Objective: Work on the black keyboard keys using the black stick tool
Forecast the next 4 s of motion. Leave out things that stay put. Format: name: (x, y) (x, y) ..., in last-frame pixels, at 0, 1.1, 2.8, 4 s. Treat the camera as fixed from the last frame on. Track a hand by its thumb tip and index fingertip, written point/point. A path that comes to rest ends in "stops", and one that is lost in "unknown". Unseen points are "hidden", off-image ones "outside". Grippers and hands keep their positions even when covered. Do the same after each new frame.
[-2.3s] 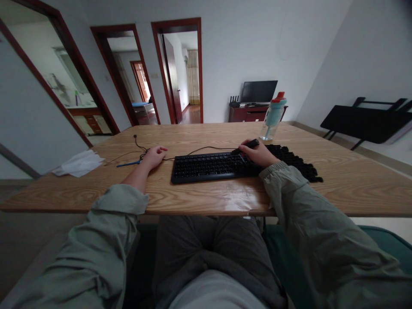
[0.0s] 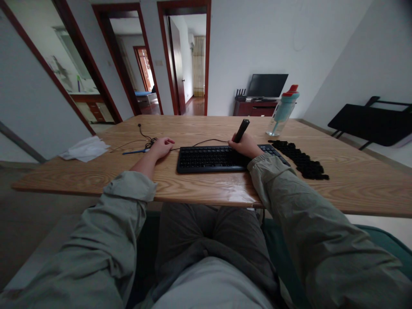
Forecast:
black stick tool: (240, 132) (248, 132) (336, 164) (332, 169)
left hand: (172, 146)/(174, 145) (186, 145)/(186, 150) (181, 144)/(182, 149) (182, 144)/(182, 148)
right hand: (229, 142)/(233, 145) (236, 141)/(236, 144) (316, 173)/(316, 170) (325, 178)/(327, 177)

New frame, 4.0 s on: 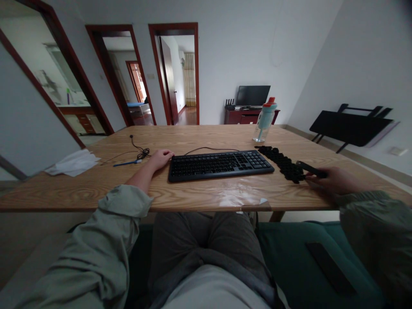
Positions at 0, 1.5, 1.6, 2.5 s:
black stick tool: (312, 170) (293, 176) (293, 179) (289, 180)
left hand: (174, 154)/(174, 157) (205, 251)/(211, 251) (200, 247)/(204, 247) (207, 258)/(206, 263)
right hand: (307, 179)/(308, 178) (288, 170)/(267, 174) (280, 171)/(260, 176) (277, 172)/(259, 182)

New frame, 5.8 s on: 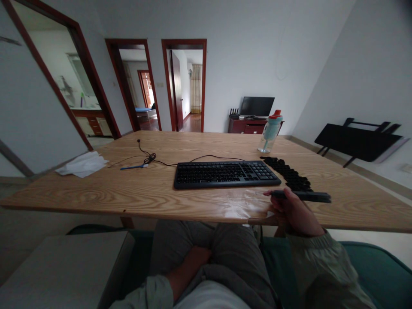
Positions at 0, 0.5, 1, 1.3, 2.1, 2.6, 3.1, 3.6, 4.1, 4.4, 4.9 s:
black stick tool: (299, 197) (299, 197) (298, 197) (294, 181) (242, 159) stops
right hand: (284, 187)/(267, 194) (284, 188)/(268, 194) (282, 188)/(265, 195) (266, 179)/(260, 175) (230, 158)/(230, 161) (230, 161)/(231, 161) stops

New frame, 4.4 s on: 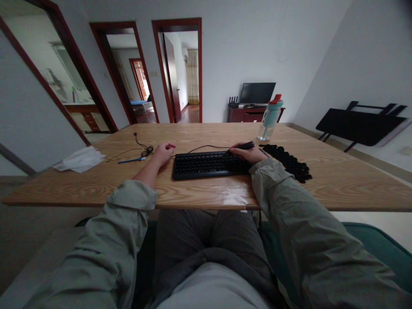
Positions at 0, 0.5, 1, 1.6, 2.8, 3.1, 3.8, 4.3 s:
black stick tool: (242, 147) (242, 147) (235, 142) (232, 158) (235, 144) (231, 140) (227, 139) (227, 140)
right hand: (230, 150)/(230, 151) (230, 151)/(231, 151) (226, 149)/(227, 149) (225, 161)/(224, 158) (221, 150)/(225, 151) (220, 149)/(224, 150) (218, 149)/(220, 151) (219, 151)/(221, 152)

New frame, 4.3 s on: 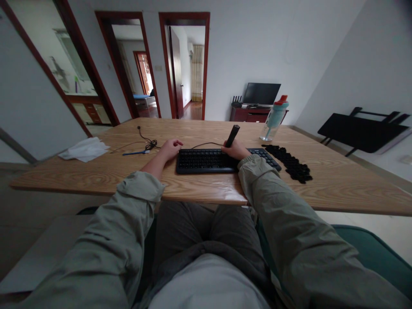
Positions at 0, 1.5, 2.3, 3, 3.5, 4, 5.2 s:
black stick tool: (231, 137) (234, 151) (235, 140) (231, 136) (228, 135) (241, 137) (245, 148)
left hand: (180, 147)/(183, 146) (221, 156)/(223, 152) (223, 155)/(223, 153) (214, 147)/(214, 147) (195, 142)/(196, 145) stops
right hand: (222, 149)/(224, 150) (223, 152)/(226, 152) (223, 139)/(224, 144) (221, 133)/(223, 143) (220, 131)/(222, 141) (234, 128)/(231, 139) (232, 151)/(230, 148)

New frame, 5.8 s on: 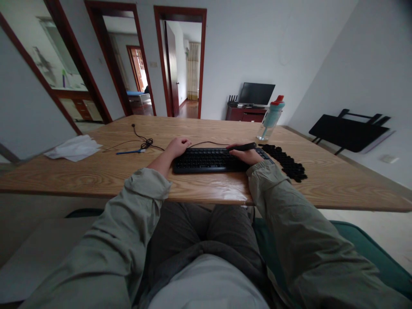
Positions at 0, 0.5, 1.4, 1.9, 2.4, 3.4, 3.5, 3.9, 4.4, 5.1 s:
black stick tool: (242, 148) (241, 149) (240, 141) (240, 143) (231, 158) (232, 139) (233, 139) (229, 136) stops
left hand: (191, 142)/(191, 146) (222, 154)/(223, 152) (219, 152)/(221, 153) (219, 153)/(220, 153) (216, 152)/(217, 151) (221, 154)/(220, 152) (221, 154)/(220, 152) (221, 153)/(221, 151) (220, 153)/(219, 153) (218, 152)/(217, 152)
right hand: (230, 152)/(227, 150) (228, 150)/(226, 150) (227, 143)/(228, 143) (227, 144)/(229, 147) (223, 158)/(225, 156) (222, 146)/(227, 148) (222, 146)/(227, 147) (221, 143)/(226, 146) (219, 134)/(221, 139) (221, 135)/(220, 140)

